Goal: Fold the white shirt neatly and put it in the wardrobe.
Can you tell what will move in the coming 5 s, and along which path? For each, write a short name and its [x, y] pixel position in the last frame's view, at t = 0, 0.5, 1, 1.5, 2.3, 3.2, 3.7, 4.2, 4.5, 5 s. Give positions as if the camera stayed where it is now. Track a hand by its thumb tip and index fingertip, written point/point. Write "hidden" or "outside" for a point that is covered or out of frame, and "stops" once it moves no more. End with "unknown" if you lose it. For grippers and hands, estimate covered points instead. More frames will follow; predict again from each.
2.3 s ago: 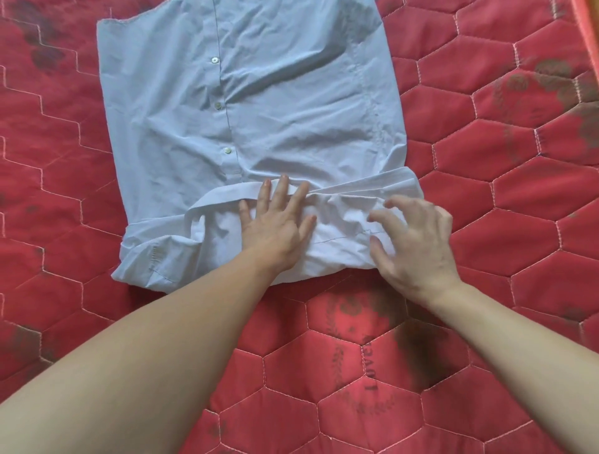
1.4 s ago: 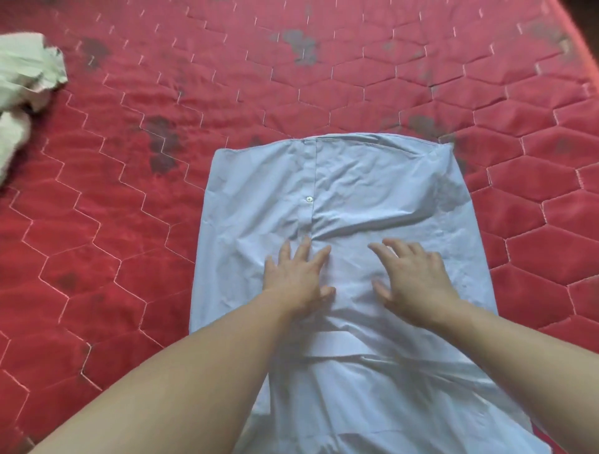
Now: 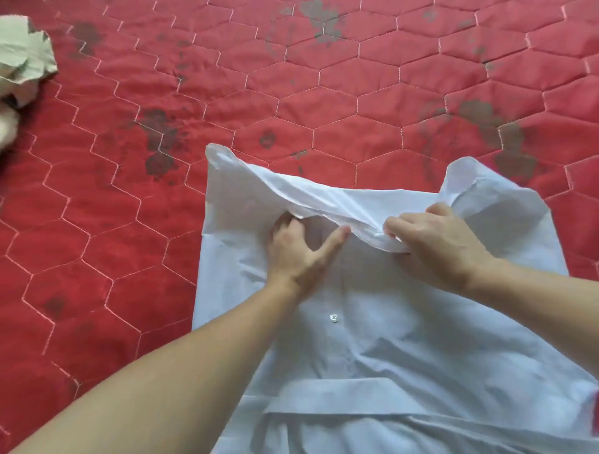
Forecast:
white button-up shirt: [374, 323] [390, 387] [393, 394] [395, 388] [382, 390] [357, 398] [363, 394] [373, 384] [385, 376] [398, 367]
left hand: [347, 227]/[324, 226] [297, 280]/[299, 270] [326, 323]/[325, 323] [341, 314]/[341, 319] [279, 346]/[280, 345] [208, 344]/[205, 358] [200, 332]/[205, 358] [257, 336]/[260, 308] [463, 325]/[457, 278] [469, 324]/[460, 271]
right hand: [410, 254]/[402, 240] [458, 310]/[463, 309] [496, 353]/[531, 365] [460, 310]/[468, 324] [430, 373]/[426, 386] [227, 290]/[242, 247] [211, 311]/[211, 265] [440, 297]/[451, 253] [481, 275]/[493, 234] [519, 297]/[534, 253]

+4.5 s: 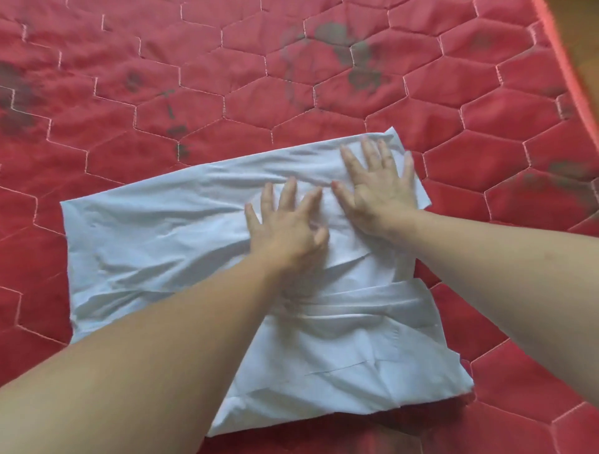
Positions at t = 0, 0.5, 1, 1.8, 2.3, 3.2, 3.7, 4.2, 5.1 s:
white button-up shirt: [267, 281] [276, 270] [270, 280] [262, 281] [253, 262] [258, 255] [255, 249] [250, 249] [194, 310]
left hand: [322, 223]/[318, 186] [330, 223]/[321, 180] [320, 299]/[311, 255] [229, 410]/[247, 341] [138, 367]/[155, 323] [141, 233]/[119, 259] [133, 227]/[130, 226] [127, 235]/[98, 263] [100, 381]/[105, 399]
right hand: [335, 178]/[345, 142] [365, 191]/[378, 154] [374, 272]/[368, 239] [352, 386]/[316, 341] [376, 309]/[367, 300] [315, 178]/[324, 189] [294, 165]/[302, 155] [226, 256]/[225, 218] [107, 436]/[114, 424]

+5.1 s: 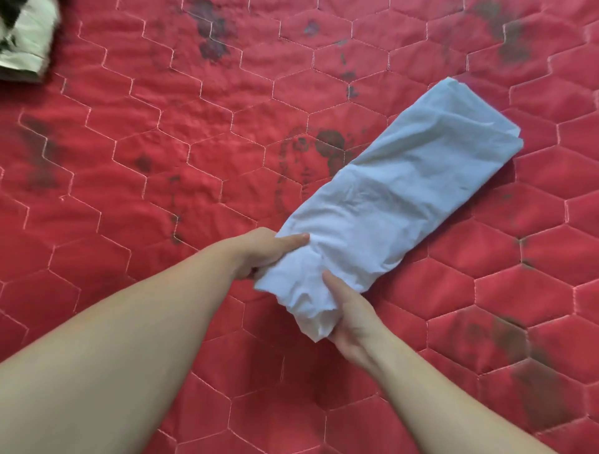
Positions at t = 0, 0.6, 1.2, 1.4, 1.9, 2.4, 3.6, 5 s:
white button-up shirt: [388, 201] [441, 252] [456, 246] [446, 229] [431, 219] [434, 211] [439, 189] [433, 187]
left hand: [313, 239]/[294, 261] [382, 316]/[372, 274] [428, 254]/[411, 256] [408, 219]/[394, 238] [406, 211]/[417, 196] [406, 182]/[398, 191] [453, 178]/[434, 129] [403, 198]/[383, 208]
right hand: [320, 273]/[309, 274] [451, 338]/[442, 313] [489, 285]/[486, 285] [472, 243]/[472, 251] [454, 207]/[458, 214] [482, 184]/[473, 196] [468, 114]/[463, 124] [459, 207]/[487, 191]

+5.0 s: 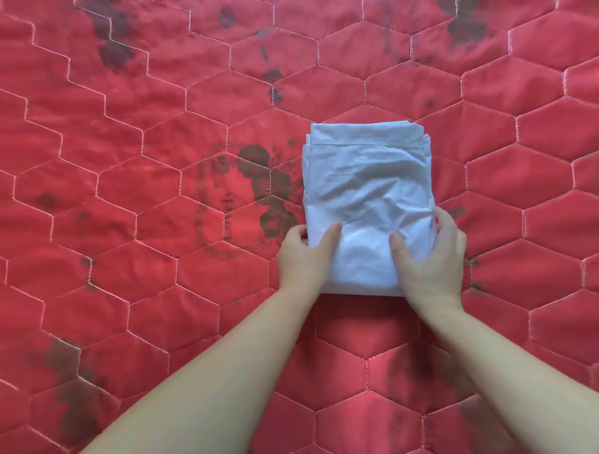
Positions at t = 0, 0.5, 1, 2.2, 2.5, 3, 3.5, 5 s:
white button-up shirt: [369, 208] [367, 263] [378, 233] [388, 211] [378, 207] [376, 213] [366, 264] hidden
left hand: [335, 224]/[319, 231] [332, 258]/[337, 267] [316, 242]/[326, 241] [382, 207]/[383, 170] [375, 198]/[377, 166] [351, 190]/[325, 164] [333, 215]/[307, 243] unknown
right hand: [396, 232]/[432, 208] [389, 259]/[374, 266] [431, 270]/[437, 228] [418, 177]/[442, 169] [383, 204]/[393, 175] [400, 202]/[433, 184] [408, 226]/[411, 248] unknown

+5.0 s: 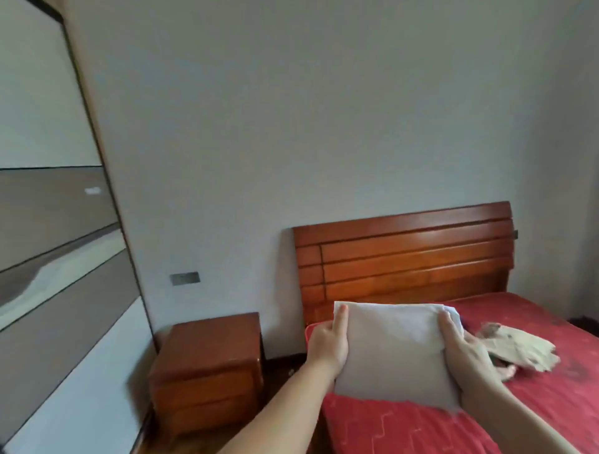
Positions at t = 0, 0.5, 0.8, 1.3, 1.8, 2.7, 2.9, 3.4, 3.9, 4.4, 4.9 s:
white button-up shirt: [395, 354] [85, 337] [86, 299] [116, 239] [117, 221] [115, 219] [124, 217] [139, 214] [126, 214] [126, 220] [117, 231]
striped sliding wardrobe door: [56, 234] [56, 234] [56, 234] [56, 234] [56, 234] [23, 203] [27, 200] [37, 200] [26, 205] [20, 211] outside
left hand: [342, 303]/[355, 332] [94, 315]/[116, 335] [81, 300]/[102, 317] [93, 251]/[105, 263] [89, 236]/[90, 232] [70, 252]/[75, 234] [73, 242]/[77, 231] [106, 238]/[104, 230] [100, 243]/[101, 234] [103, 248]/[91, 242] [82, 260]/[67, 254]
right hand: [442, 309]/[428, 330] [184, 294]/[173, 320] [161, 275]/[153, 298] [151, 238]/[145, 250] [151, 221]/[147, 233] [130, 220]/[128, 228] [137, 218]/[133, 227] [159, 220]/[155, 227] [146, 217]/[144, 224] [146, 223]/[143, 230] [131, 232]/[128, 240]

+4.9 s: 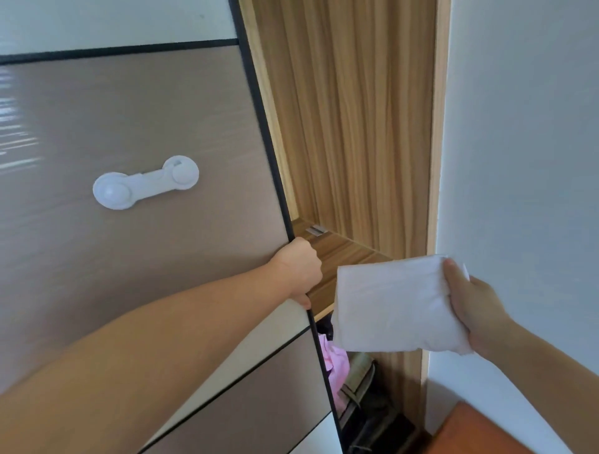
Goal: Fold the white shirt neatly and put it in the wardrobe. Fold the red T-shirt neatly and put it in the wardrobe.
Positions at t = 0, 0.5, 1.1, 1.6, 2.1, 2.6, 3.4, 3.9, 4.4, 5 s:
white button-up shirt: [400, 305] [304, 387] outside outside [234, 312] [229, 281] [202, 260] [167, 285] hidden hidden
striped sliding wardrobe door: [145, 229] [52, 270] outside outside outside outside outside outside hidden hidden
left hand: [317, 303]/[300, 275] [253, 345]/[231, 318] [121, 431]/[76, 410] [135, 385]/[114, 436] [214, 313]/[216, 316] [244, 303]/[230, 287] [230, 287]/[225, 265] [293, 344]/[310, 312] unknown
right hand: [450, 258]/[434, 275] [384, 296]/[374, 314] [291, 331]/[285, 360] [256, 316]/[250, 345] [263, 276]/[278, 281] [252, 297]/[249, 273] [258, 277]/[254, 257] [328, 344]/[340, 303] unknown

